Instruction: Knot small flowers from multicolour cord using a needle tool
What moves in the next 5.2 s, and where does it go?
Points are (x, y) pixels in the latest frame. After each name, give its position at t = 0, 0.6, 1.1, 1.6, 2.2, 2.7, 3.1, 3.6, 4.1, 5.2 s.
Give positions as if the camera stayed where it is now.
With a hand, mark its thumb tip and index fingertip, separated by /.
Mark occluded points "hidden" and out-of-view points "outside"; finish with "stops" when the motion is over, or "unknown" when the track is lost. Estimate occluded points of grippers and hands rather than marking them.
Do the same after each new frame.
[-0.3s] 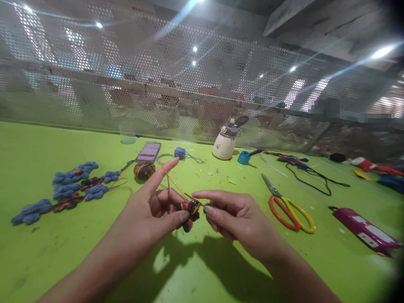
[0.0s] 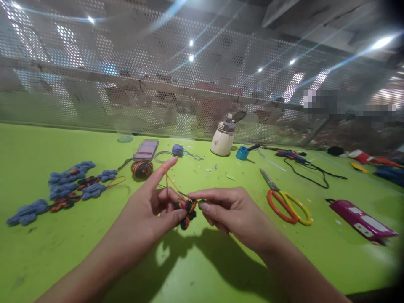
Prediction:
multicolour cord flower: (187, 212) (186, 199) (183, 209) (184, 219) (185, 202) (181, 201) (174, 206) (175, 210) (175, 212) (186, 214)
metal crochet needle tool: (199, 201) (199, 195) (201, 199) (198, 214) (197, 203) (196, 201) (189, 201) (192, 208) (189, 209) (206, 206)
left hand: (192, 208)/(174, 160) (192, 199)/(166, 156) (185, 199)/(171, 163) (188, 205)/(179, 167) (182, 206)/(175, 159) (184, 199)/(159, 153) (177, 202)/(154, 148) (177, 201)/(169, 158) (178, 201)/(171, 161) (194, 202)/(176, 158)
right hand: (201, 207)/(186, 198) (197, 195)/(187, 182) (209, 203)/(192, 198) (226, 217)/(193, 210) (210, 212)/(188, 204) (199, 208)/(187, 197) (219, 215)/(185, 199) (218, 217)/(186, 208) (235, 230)/(187, 207) (209, 210)/(189, 203)

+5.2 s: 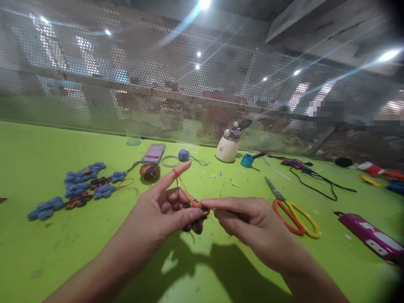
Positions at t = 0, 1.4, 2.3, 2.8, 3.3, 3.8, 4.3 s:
multicolour cord flower: (196, 217) (192, 216) (190, 210) (188, 215) (189, 217) stops
metal crochet needle tool: (215, 210) (211, 208) (206, 205) (215, 206) (219, 207) (220, 208) (218, 213)
left hand: (204, 206)/(186, 163) (198, 207)/(170, 156) (196, 204)/(170, 160) (195, 207)/(168, 161) (197, 206)/(167, 158) (198, 208)/(168, 158) (198, 207)/(174, 161)
right hand: (217, 215)/(197, 207) (211, 213)/(202, 198) (206, 209)/(197, 198) (213, 210)/(202, 205) (222, 211)/(209, 206) (226, 215)/(212, 211) (220, 216)/(209, 216)

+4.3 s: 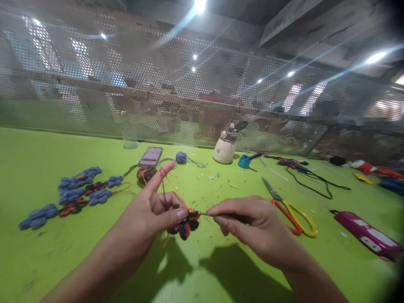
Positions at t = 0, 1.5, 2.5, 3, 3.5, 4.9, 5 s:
multicolour cord flower: (186, 223) (194, 207) (207, 202) (195, 206) (195, 204) (191, 209) (188, 214)
metal crochet needle tool: (216, 216) (207, 201) (226, 194) (210, 196) (206, 196) (199, 205) (197, 210)
left hand: (195, 211)/(171, 164) (196, 203)/(161, 160) (171, 184)/(170, 169) (182, 191)/(182, 173) (181, 185)/(186, 214) (200, 212)/(190, 173) (197, 215)/(189, 177)
right hand: (217, 219)/(207, 219) (205, 201)/(196, 186) (229, 203)/(220, 187) (212, 205)/(202, 191) (208, 201)/(200, 189) (198, 206)/(189, 194) (195, 209)/(187, 196)

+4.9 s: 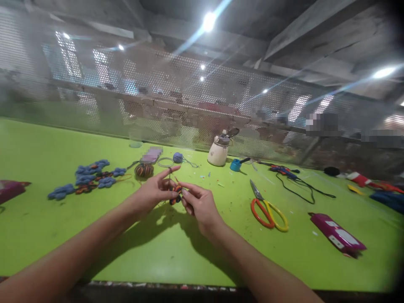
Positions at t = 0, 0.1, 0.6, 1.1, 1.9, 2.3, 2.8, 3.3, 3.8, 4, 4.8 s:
multicolour cord flower: (177, 195) (174, 199) (168, 196) (170, 195) (168, 197) (168, 201) (168, 203) (170, 203) (171, 191) (171, 190) (164, 197)
metal crochet needle tool: (183, 192) (180, 195) (175, 191) (180, 189) (182, 194) (180, 198) (179, 203) (178, 203) (179, 196) (181, 193) (171, 198)
left hand: (182, 196)/(180, 168) (179, 198)/(179, 171) (171, 198)/(173, 161) (173, 193)/(177, 168) (171, 192)/(174, 176) (171, 195)/(176, 180) (174, 197)/(177, 183) (173, 200)/(177, 185) (170, 191)/(167, 169) (171, 190)/(169, 173) (167, 194)/(172, 181)
right hand: (181, 191)/(177, 184) (178, 193)/(174, 185) (173, 192)/(170, 183) (179, 192)/(173, 183) (182, 198)/(172, 192) (189, 202)/(172, 198) (198, 210)/(172, 201) (197, 215)/(173, 201) (177, 197)/(173, 190) (183, 198)/(172, 190) (198, 215)/(171, 196)

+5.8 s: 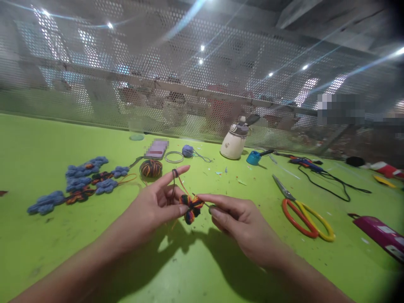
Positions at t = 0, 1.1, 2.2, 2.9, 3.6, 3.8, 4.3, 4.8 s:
left hand: (193, 204)/(187, 168) (197, 215)/(190, 172) (197, 204)/(187, 170) (196, 203)/(186, 170) (193, 200)/(191, 175) (195, 205)/(195, 182) (199, 207)/(196, 175) (200, 211)/(198, 183)
right hand: (211, 212)/(194, 198) (204, 213)/(193, 202) (207, 206)/(202, 203) (222, 207)/(207, 202) (225, 209)/(210, 208) (217, 213)/(206, 209) (208, 206)/(202, 205) (205, 210)/(200, 209)

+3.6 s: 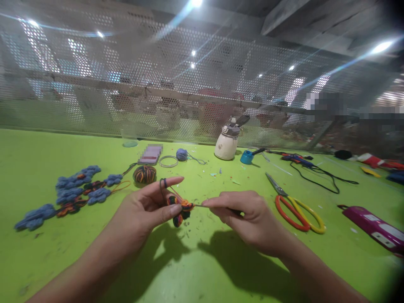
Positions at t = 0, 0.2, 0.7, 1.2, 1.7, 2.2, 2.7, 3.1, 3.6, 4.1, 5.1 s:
multicolour cord flower: (181, 210) (183, 213) (184, 212) (186, 216) (189, 216) (183, 213) (178, 213) (184, 219) (187, 224) (193, 220) (189, 226)
metal crochet needle tool: (207, 206) (208, 209) (200, 209) (200, 209) (200, 211) (207, 204) (207, 206) (206, 212) (202, 210) (201, 207) (199, 211)
left hand: (184, 204)/(183, 179) (186, 208)/(186, 186) (191, 210)/(188, 178) (192, 214)/(190, 186) (190, 209)/(186, 185) (186, 209)/(180, 183) (178, 205)/(175, 190) (185, 211)/(180, 219) (189, 220)/(173, 168) (194, 219)/(173, 169) (196, 223)/(169, 171)
right hand: (215, 210)/(201, 210) (209, 214)/(198, 212) (199, 209)/(194, 208) (197, 212)/(193, 212) (201, 208)/(194, 207) (208, 210)/(199, 204) (215, 212)/(203, 207) (209, 217)/(199, 215) (202, 215)/(190, 208) (198, 209)/(196, 212) (197, 215)/(188, 209)

